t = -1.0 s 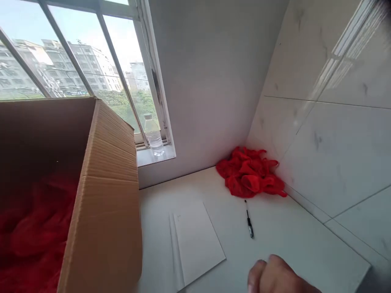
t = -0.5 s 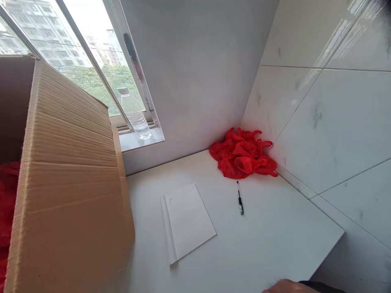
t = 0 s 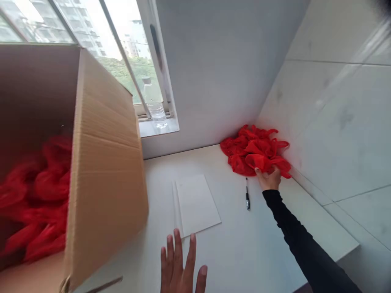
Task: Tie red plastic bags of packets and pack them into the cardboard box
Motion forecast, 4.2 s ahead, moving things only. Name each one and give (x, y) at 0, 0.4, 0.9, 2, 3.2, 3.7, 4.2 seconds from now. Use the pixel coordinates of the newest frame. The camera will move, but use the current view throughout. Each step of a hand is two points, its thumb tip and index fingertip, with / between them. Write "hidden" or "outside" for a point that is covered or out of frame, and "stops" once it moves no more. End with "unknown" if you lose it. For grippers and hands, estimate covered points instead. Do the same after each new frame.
red plastic bag of packets: (260, 164) (263, 163) (210, 234) (198, 247) (209, 251) (210, 242) (205, 243)
right hand: (260, 162)/(265, 162) (266, 170)/(269, 168) (220, 237)/(220, 234) (225, 228)/(223, 230) (221, 235)/(220, 233) (232, 221)/(231, 222) (228, 246)/(222, 228)

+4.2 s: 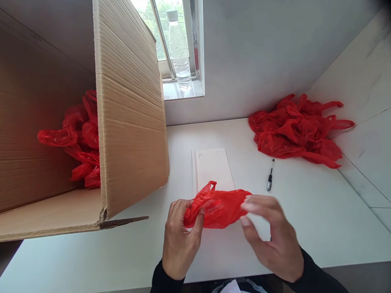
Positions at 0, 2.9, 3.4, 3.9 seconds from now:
red plastic bag of packets: (217, 208) (211, 230) stops
left hand: (202, 210)/(201, 212) (194, 209)/(198, 222) (189, 210)/(194, 220) (185, 212)/(183, 198)

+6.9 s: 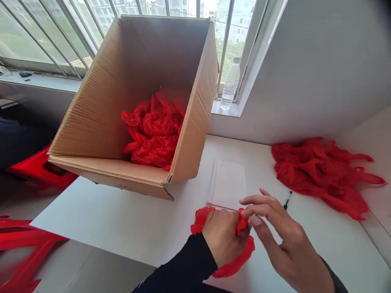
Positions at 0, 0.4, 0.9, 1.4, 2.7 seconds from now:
red plastic bag of packets: (227, 248) (229, 244) (231, 235) (237, 237) (230, 231)
left hand: (247, 232)/(244, 240) (246, 220)/(248, 242) (244, 231)/(246, 211) (269, 270)/(267, 223) (222, 219)/(230, 200)
right hand: (251, 225)/(240, 220) (250, 205)/(249, 215) (254, 201)/(252, 209) (252, 209)/(253, 214) (237, 207)/(233, 210)

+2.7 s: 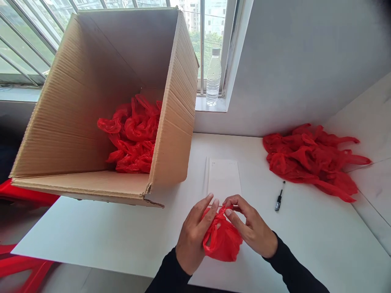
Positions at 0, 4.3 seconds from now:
right hand: (228, 210)/(225, 213) (260, 191)/(255, 191)

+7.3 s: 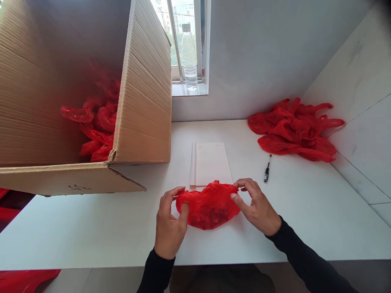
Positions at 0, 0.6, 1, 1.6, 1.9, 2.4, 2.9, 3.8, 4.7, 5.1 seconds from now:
red plastic bag of packets: (209, 206) (212, 204) (211, 206) (204, 211) (213, 214) (224, 211) (219, 210) (216, 216) (204, 214) (199, 213)
left hand: (186, 199)/(185, 192) (180, 200)/(183, 190) (184, 201)/(185, 199) (188, 204)/(186, 203) (195, 207)/(189, 211) (208, 216)/(209, 201) (189, 211)/(192, 197) (206, 209)/(209, 212) (196, 211)/(185, 192) (178, 206)/(171, 191)
right hand: (234, 192)/(234, 191) (245, 185)/(245, 180) (235, 192)/(230, 179) (217, 217)/(207, 210) (224, 203)/(225, 209) (231, 191)/(240, 202) (238, 189)/(237, 181) (221, 220)/(223, 216) (211, 211)/(212, 211) (214, 215)/(207, 216)

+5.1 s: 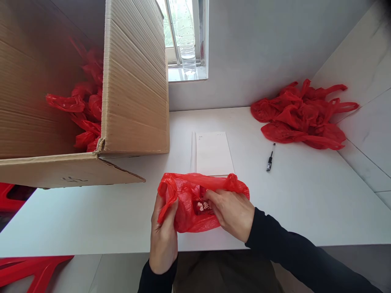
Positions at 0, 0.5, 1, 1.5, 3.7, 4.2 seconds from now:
left hand: (176, 197)/(169, 182) (184, 203)/(179, 184) (186, 203)/(185, 189) (190, 204)/(187, 190) unknown
right hand: (214, 205)/(207, 206) (208, 200)/(202, 197) (216, 196)/(211, 194) (221, 203)/(207, 193) unknown

